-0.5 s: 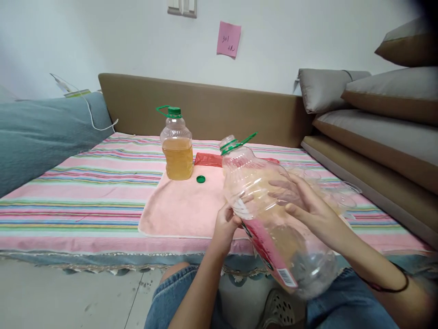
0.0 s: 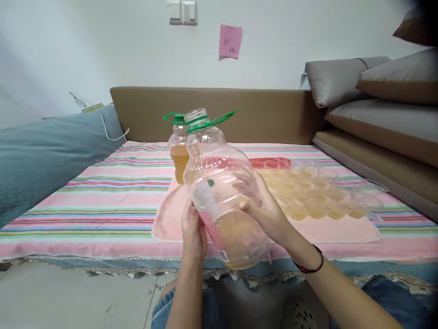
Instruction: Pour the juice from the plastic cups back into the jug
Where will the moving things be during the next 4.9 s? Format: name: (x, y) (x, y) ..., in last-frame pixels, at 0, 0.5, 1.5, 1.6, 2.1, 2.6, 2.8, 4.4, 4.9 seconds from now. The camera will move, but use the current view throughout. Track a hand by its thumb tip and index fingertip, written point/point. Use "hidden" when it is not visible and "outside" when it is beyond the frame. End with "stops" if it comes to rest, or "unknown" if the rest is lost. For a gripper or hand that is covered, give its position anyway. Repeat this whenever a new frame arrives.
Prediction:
open clear plastic jug with red label: (224, 196) (184, 180) (189, 180) stops
right hand: (239, 202)/(240, 163) (192, 199)/(205, 163) (248, 208)/(236, 188) (247, 207)/(235, 186) (246, 201)/(238, 180) (243, 199)/(242, 177) (274, 180)/(272, 169) unknown

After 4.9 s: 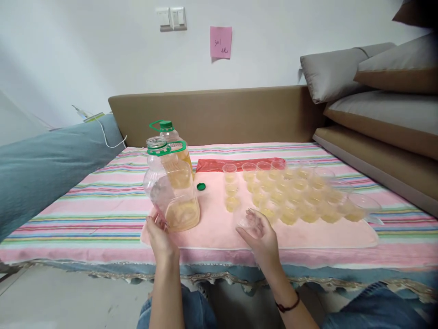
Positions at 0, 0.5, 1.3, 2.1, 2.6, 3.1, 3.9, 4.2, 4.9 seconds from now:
small clear plastic cup: (248, 222) (234, 221) stops
left hand: (149, 213)/(161, 213) (145, 219)/(156, 213) (146, 219)/(156, 213) (146, 219)/(156, 212) (146, 219)/(156, 210) (147, 218)/(157, 211) (148, 218)/(157, 213) (151, 214)/(159, 206) (148, 213)/(160, 200)
right hand: (238, 227)/(247, 211) (229, 225)/(241, 212) (229, 230)/(245, 213) (226, 202)/(237, 177) (227, 200)/(238, 175) (243, 219)/(255, 204) (228, 245)/(228, 238) (185, 218)/(200, 189) (171, 208)/(192, 169)

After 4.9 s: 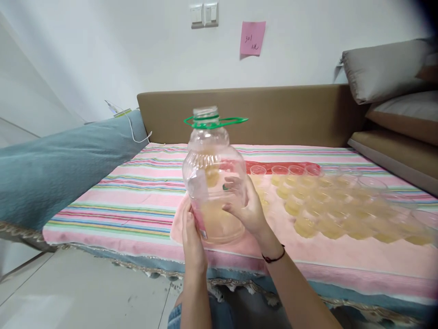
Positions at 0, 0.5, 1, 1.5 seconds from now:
open clear plastic jug with red label: (215, 183) (350, 263) (413, 301) (424, 298)
left hand: (189, 208)/(196, 195) (293, 273)/(289, 226) (385, 308)/(333, 238) (347, 272)/(326, 227)
right hand: (220, 206)/(234, 165) (379, 270)/(350, 215) (420, 312)/(412, 250) (409, 296)/(394, 229)

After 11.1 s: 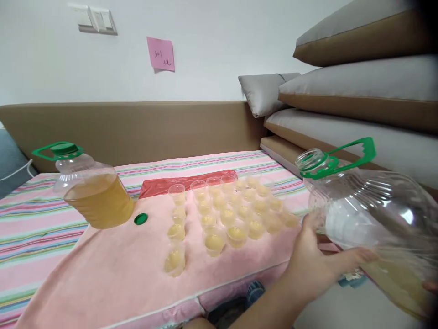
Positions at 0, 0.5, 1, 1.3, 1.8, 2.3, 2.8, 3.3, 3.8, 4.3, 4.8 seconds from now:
open clear plastic jug with red label: (380, 224) (350, 209) (330, 199) (320, 194) (306, 192) (302, 191) (300, 192) (301, 193) (301, 193) (302, 190) (297, 191)
left hand: (388, 262)/(336, 214) (320, 257)/(304, 230) (314, 227)/(288, 209) (300, 218)/(279, 204) (290, 211)/(272, 202) (287, 209)/(281, 196) (285, 211)/(280, 197) (286, 211)/(281, 196) (285, 211)/(280, 196) (283, 210)/(277, 198) (284, 215)/(272, 201)

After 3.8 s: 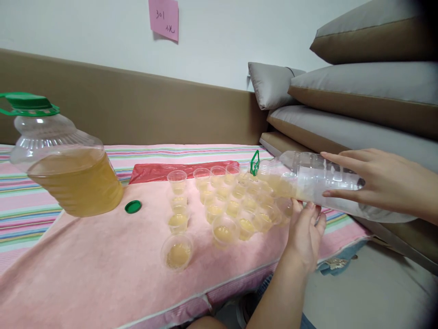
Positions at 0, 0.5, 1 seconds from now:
left hand: (312, 202)/(298, 187) (308, 200)/(292, 189) (309, 206)/(287, 193)

